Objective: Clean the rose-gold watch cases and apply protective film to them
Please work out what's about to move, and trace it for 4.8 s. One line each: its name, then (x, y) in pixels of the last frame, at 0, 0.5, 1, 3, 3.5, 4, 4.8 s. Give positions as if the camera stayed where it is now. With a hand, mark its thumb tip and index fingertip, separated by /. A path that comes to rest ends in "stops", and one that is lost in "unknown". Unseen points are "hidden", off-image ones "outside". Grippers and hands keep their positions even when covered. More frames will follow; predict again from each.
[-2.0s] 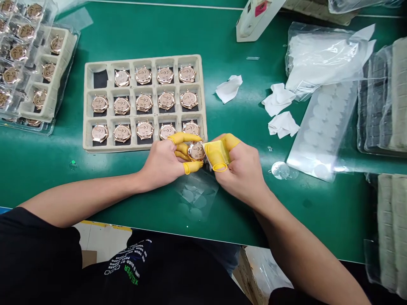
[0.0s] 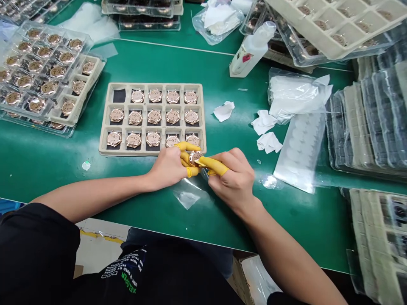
rose-gold watch case: (195, 158) (204, 154) (142, 97) outside hidden hidden outside
beige compartment tray: (153, 118) (153, 118) (153, 118) outside hidden hidden outside
clear plastic tray of watch cases: (38, 67) (38, 67) (38, 67) (38, 67) (25, 76) (62, 74) (152, 102)
small yellow scraper card: (201, 164) (223, 144) stops
left hand: (197, 172)/(199, 152) (204, 172)/(203, 148) (207, 176)/(206, 158) (205, 175)/(205, 165) (203, 178)/(202, 171) unknown
right hand: (219, 165)/(200, 163) (234, 146)/(236, 131) (149, 103)/(148, 93) (356, 9)/(322, 28) (53, 69)/(60, 73) (69, 71)/(74, 66) (158, 141)/(158, 146)

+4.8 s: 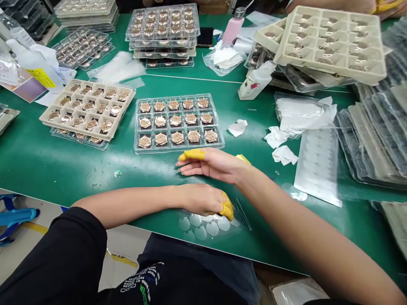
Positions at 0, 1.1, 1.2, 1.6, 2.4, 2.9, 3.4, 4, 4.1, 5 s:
rose-gold watch case: (211, 136) (211, 136) (211, 136) (230, 137) (222, 170) stops
white wiping cloth: (237, 128) (237, 128) (237, 128) (237, 128) (237, 128) (250, 138) (269, 142) (304, 131) (295, 133) hidden
left hand: (216, 211)/(227, 224) (231, 182)/(232, 182) (230, 183)/(232, 183) (230, 180)/(231, 169) (224, 182)/(223, 165) (226, 184)/(225, 165) (225, 183)/(225, 166) (225, 184)/(224, 166) (225, 185)/(224, 167) (225, 185)/(227, 169)
right hand: (185, 153)/(184, 157) (229, 149)/(229, 142) (219, 141)/(219, 137) (221, 143)/(230, 135) (248, 136)/(247, 125) (255, 135)/(262, 136) (266, 148)/(273, 144) (305, 124)/(306, 130) (298, 125)/(300, 128) (275, 67)/(279, 76)

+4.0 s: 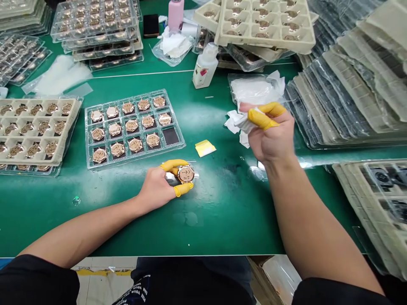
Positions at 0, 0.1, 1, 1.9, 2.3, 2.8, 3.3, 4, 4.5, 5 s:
rose-gold watch case: (186, 174) (185, 175) (186, 174) (182, 172) (184, 170) (183, 171) (192, 184) (189, 177) (187, 172) (185, 172)
white wiping cloth: (247, 119) (240, 123) hidden (192, 170) (200, 166) (199, 166) (218, 159) stops
left hand: (191, 187)/(188, 167) (190, 187)/(188, 167) (190, 188)/(191, 169) (190, 183)/(187, 163) (189, 182)/(187, 163) (188, 182)/(185, 163) (195, 193)/(197, 178) (196, 191)/(190, 168) (195, 188)/(190, 165) (195, 189)/(189, 165)
right hand: (245, 113)/(251, 116) (239, 115)/(246, 115) (215, 55)/(220, 64) (203, 172)/(204, 185) (202, 171)/(202, 186) (198, 170)/(202, 185) (218, 165)/(216, 146) (204, 168)/(206, 170) (191, 171)/(195, 168) (186, 172)/(191, 171)

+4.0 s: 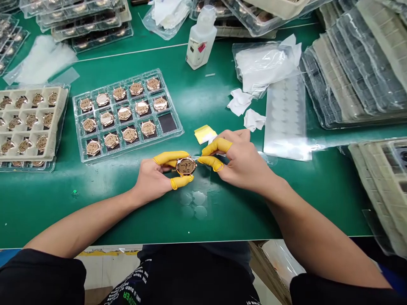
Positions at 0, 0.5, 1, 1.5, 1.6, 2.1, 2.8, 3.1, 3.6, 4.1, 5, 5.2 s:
small yellow scraper card: (205, 134) (205, 134) (205, 134) (205, 134) (205, 134) (205, 134) (205, 134) (211, 135) (188, 155) (189, 167) (202, 146) (197, 151)
left hand: (194, 181)/(188, 157) (193, 177)/(187, 153) (193, 178)/(187, 153) (193, 178)/(187, 153) (194, 178)/(187, 153) (192, 175)/(187, 153) (193, 178)/(190, 155) (193, 177)/(189, 154) (191, 176)/(189, 154) (190, 175)/(188, 153) (186, 172)/(187, 152) (188, 177)/(189, 152)
right hand: (203, 156)/(205, 158) (188, 160)/(192, 157) (182, 161)/(189, 160) (183, 159)/(188, 158) (182, 159)/(188, 158) (210, 132)/(208, 141) (199, 140)/(201, 124) (213, 136)/(205, 139) (199, 148)/(189, 156) (202, 164)/(187, 172) (204, 147)/(200, 147) (206, 149)/(195, 151)

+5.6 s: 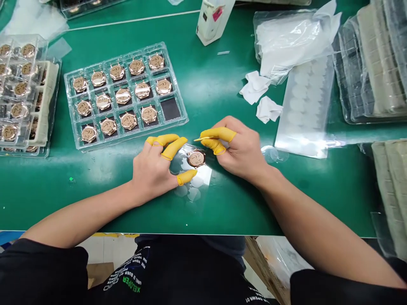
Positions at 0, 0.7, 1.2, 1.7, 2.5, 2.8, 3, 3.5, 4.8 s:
rose-gold watch case: (196, 158) (196, 159) (196, 161) (194, 161) (196, 161) (192, 159) (191, 161) (199, 157) (162, 112)
small yellow scraper card: (203, 139) (213, 156) (210, 164) (204, 160) (211, 168) (213, 114) stops
left hand: (190, 167)/(183, 141) (195, 166)/(190, 153) (197, 168)/(191, 153) (197, 169)/(190, 153) (197, 170)/(190, 152) (196, 169)/(190, 151) (196, 170)/(191, 150) (195, 170)/(190, 146) (147, 117)/(140, 118)
right hand: (211, 138)/(202, 138) (224, 152)/(212, 157) (223, 159)/(210, 168) (220, 155)/(210, 164) (220, 157)/(209, 161) (206, 146)/(205, 134) (204, 156)/(198, 153) (201, 157)/(203, 146) (166, 106)/(164, 96)

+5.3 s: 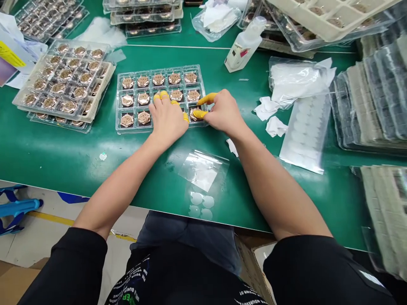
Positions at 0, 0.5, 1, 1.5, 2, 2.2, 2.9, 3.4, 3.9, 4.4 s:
rose-gold watch case: (188, 121) (201, 129) (203, 136) (200, 141) (203, 143) (201, 144) (204, 143) (203, 142) (199, 130) (209, 148)
white wiping cloth: (232, 147) (239, 145) (215, 131) (204, 128) (208, 133) (204, 139) (211, 139) (206, 139) (229, 128) (229, 128)
left hand: (182, 119)/(178, 115) (209, 130)/(205, 120) (207, 150)/(208, 128) (207, 154)/(208, 134) (207, 156)/(209, 137) (207, 156)/(210, 138) (208, 155)/(208, 136) (209, 155)/(208, 137) (208, 142)/(201, 122) (207, 160)/(216, 141)
right hand: (196, 114)/(199, 105) (241, 144)/(242, 140) (223, 140)/(222, 137) (210, 144)/(207, 142) (208, 143)/(206, 142) (206, 141)/(207, 141) (207, 139)/(210, 139) (205, 141)/(208, 140) (220, 134)/(227, 122) (215, 142)/(216, 132)

